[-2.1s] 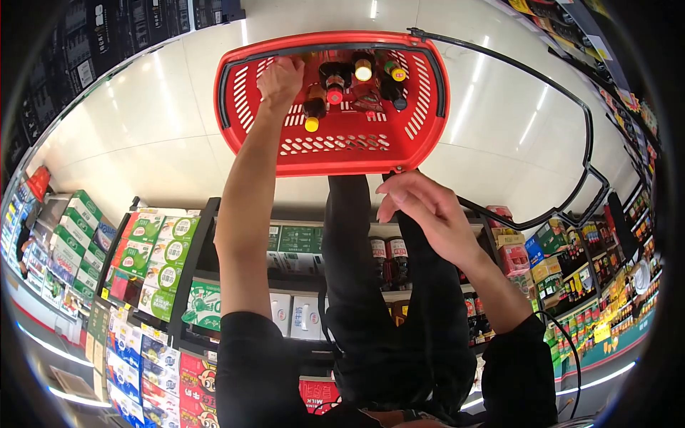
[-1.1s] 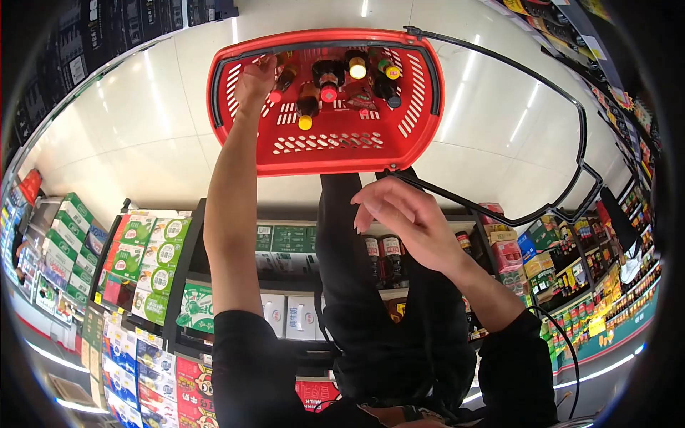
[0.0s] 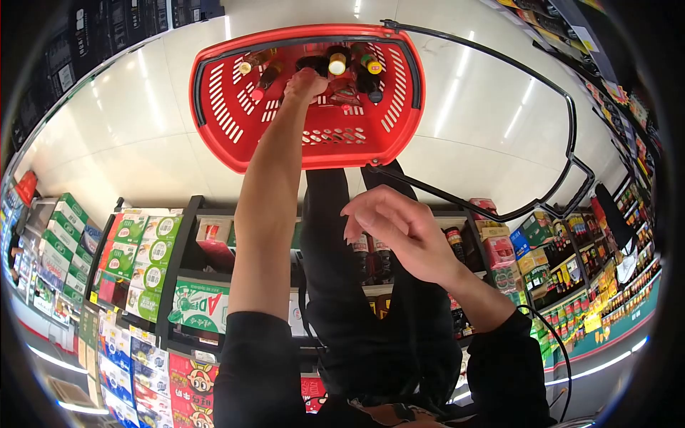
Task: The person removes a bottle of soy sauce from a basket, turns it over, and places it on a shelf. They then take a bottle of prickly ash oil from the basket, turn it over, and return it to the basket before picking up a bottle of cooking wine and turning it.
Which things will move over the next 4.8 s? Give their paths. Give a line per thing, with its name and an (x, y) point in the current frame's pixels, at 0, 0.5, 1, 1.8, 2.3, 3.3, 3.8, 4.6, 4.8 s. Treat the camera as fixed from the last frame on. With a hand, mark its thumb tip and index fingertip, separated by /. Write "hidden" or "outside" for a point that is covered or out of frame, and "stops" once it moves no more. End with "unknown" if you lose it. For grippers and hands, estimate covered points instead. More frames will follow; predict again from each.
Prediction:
dark soy sauce bottle with red cap: (311, 66) (310, 69) (308, 73) (291, 104) (289, 201) (354, 382) outside hidden hidden
left hand: (322, 82)/(314, 83) (317, 87)/(312, 93) (310, 92)/(306, 93) (283, 138)/(269, 147) (255, 257)/(239, 241) outside/(256, 371) unknown
right hand: (365, 215)/(349, 215) (371, 221)/(355, 220) (375, 239)/(359, 239) (374, 236)/(356, 236) (327, 215)/(349, 146) (358, 355)/(382, 290) outside unknown

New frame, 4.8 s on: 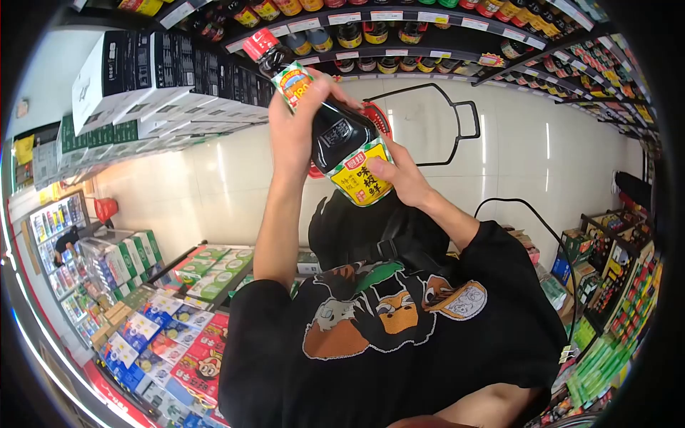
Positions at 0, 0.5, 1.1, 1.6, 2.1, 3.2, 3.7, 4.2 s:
dark soy sauce bottle with red cap: (335, 131) (375, 139) (516, 181) (595, 202) (614, 156) hidden hidden (644, 127)
left hand: (321, 78)/(329, 82) (376, 93)/(388, 108) (541, 154)/(531, 159) (614, 189)/(605, 190) (625, 131)/(619, 144) unknown
right hand: (364, 162)/(354, 135) (392, 177)/(389, 149) (508, 225)/(503, 183) (584, 233)/(580, 203) (613, 181)/(602, 163) (648, 156)/(643, 134) (645, 129)/(639, 123) (638, 119)/(633, 114)

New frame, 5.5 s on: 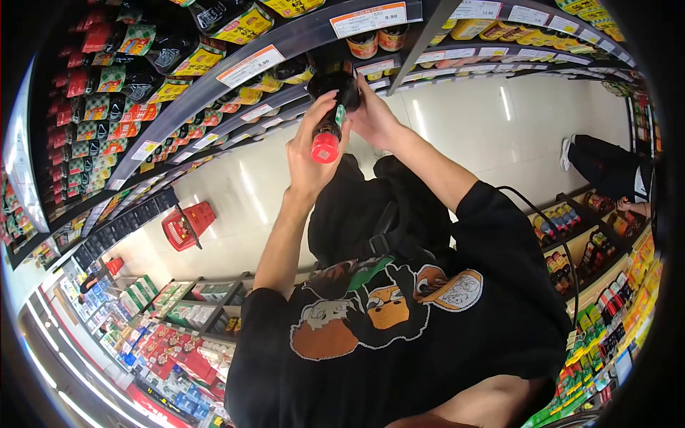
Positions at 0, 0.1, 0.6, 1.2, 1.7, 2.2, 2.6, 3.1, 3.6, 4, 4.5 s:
dark soy sauce bottle with red cap: (332, 105) (333, 103) (333, 90) (335, 81) (335, 74) (331, 68) (325, 61) (318, 53) (335, 55) stops
left hand: (345, 124)/(334, 103) (347, 120)/(334, 99) (345, 112)/(334, 90) (346, 98)/(332, 76) (347, 90)/(330, 69) (343, 77)/(326, 58) (339, 65)/(321, 52) (335, 55)/(318, 56) (332, 41)/(320, 40) (326, 36)/(320, 37) (323, 33)/(317, 31)
right hand: (361, 75)/(331, 82) (361, 74)/(332, 83) (355, 66)/(331, 75) (354, 57)/(330, 66) (352, 53)/(331, 62) stops

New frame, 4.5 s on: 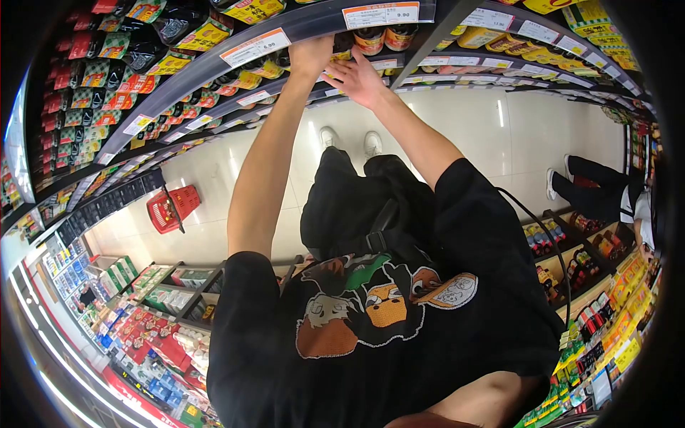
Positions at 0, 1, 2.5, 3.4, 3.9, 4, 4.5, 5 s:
left hand: (332, 24)/(325, 22) (278, 69)/(297, 71) (305, 91)/(321, 90) (241, 197)/(253, 189) (185, 271)/(191, 264) (179, 274)/(184, 268) (151, 273)/(154, 268) (139, 274)/(142, 270)
right hand: (356, 46)/(331, 56) (357, 44)/(335, 62) (356, 46)/(328, 59) (271, 163)/(267, 175) (173, 246)/(176, 246) (165, 255)/(169, 256) (139, 254)/(144, 256) (123, 255)/(127, 258)

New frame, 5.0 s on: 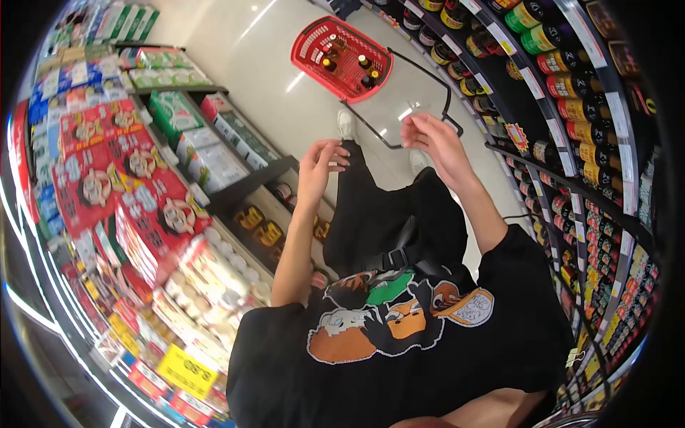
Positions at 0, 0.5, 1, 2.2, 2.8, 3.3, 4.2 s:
yellow-labelled cooking wine bottle: (364, 61) (364, 61) (364, 61) (355, 61) (320, 52) (285, 60) (461, 193)
left hand: (331, 144)/(340, 143) (317, 87)/(317, 88) (356, 74)/(352, 76) (351, 63)/(345, 64) (293, 49)/(280, 49) (212, 38)/(254, 48) (484, 144)/(484, 145)
right hand: (419, 119)/(404, 125) (357, 72)/(346, 76) (367, 71)/(359, 74) (386, 79)/(379, 77) (357, 66)/(371, 60) (338, 74)/(336, 70) (445, 248)/(440, 201)

